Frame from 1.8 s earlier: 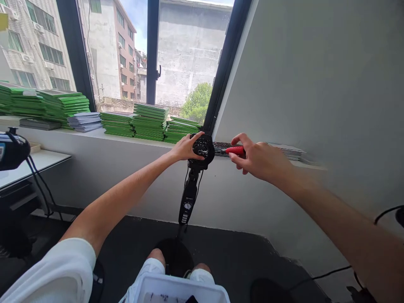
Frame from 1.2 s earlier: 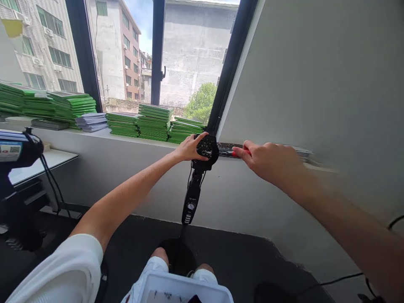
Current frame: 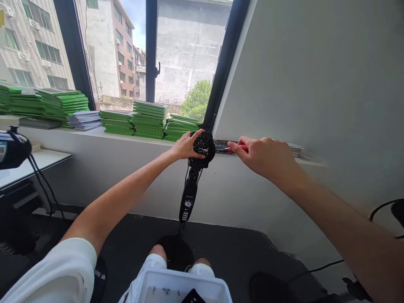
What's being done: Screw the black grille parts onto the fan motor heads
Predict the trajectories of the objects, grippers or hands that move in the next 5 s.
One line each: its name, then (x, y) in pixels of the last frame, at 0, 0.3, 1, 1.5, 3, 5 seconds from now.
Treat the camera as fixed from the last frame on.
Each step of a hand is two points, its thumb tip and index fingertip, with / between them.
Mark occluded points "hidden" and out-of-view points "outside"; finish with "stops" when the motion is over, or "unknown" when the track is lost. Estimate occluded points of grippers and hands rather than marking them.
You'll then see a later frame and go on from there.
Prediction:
red-handled screwdriver: (230, 149) (232, 148) (234, 148) (231, 147) (238, 233) hidden
left hand: (204, 157)/(204, 130) (204, 158)/(205, 130) (204, 158)/(204, 130) (204, 158)/(205, 130) (180, 217)/(182, 210) (161, 250)/(170, 251)
right hand: (232, 145)/(241, 148) (230, 147)/(238, 148) (232, 149)/(237, 144) (230, 150)/(238, 146) (244, 239)/(248, 232) unknown

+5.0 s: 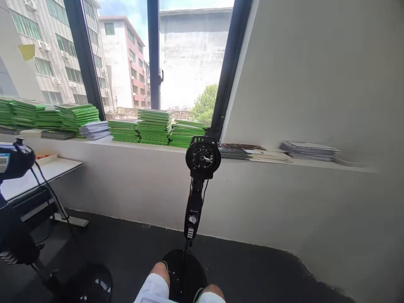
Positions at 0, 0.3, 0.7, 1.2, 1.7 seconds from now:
left hand: (160, 275)/(172, 277) outside outside outside outside

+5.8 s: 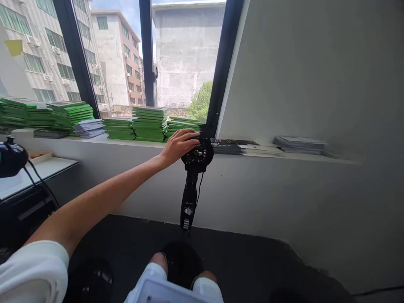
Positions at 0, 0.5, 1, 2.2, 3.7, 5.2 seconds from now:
red-handled screwdriver: hidden hidden (263, 194) (219, 148) (213, 143) (215, 129)
left hand: (199, 142)/(200, 141) (195, 141)/(196, 139) (198, 140)/(200, 140) (199, 141)/(203, 141) (197, 140)/(204, 137) (194, 130)/(199, 126)

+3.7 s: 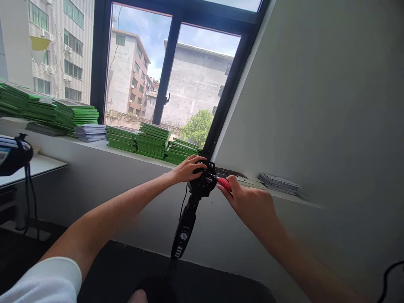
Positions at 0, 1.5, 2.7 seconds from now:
red-handled screwdriver: (220, 180) (223, 169) (218, 171)
left hand: (201, 171)/(207, 169) (199, 161)/(203, 158) (198, 162)/(202, 159)
right hand: (220, 184)/(232, 186) (219, 170)/(223, 168) (222, 164)/(226, 168)

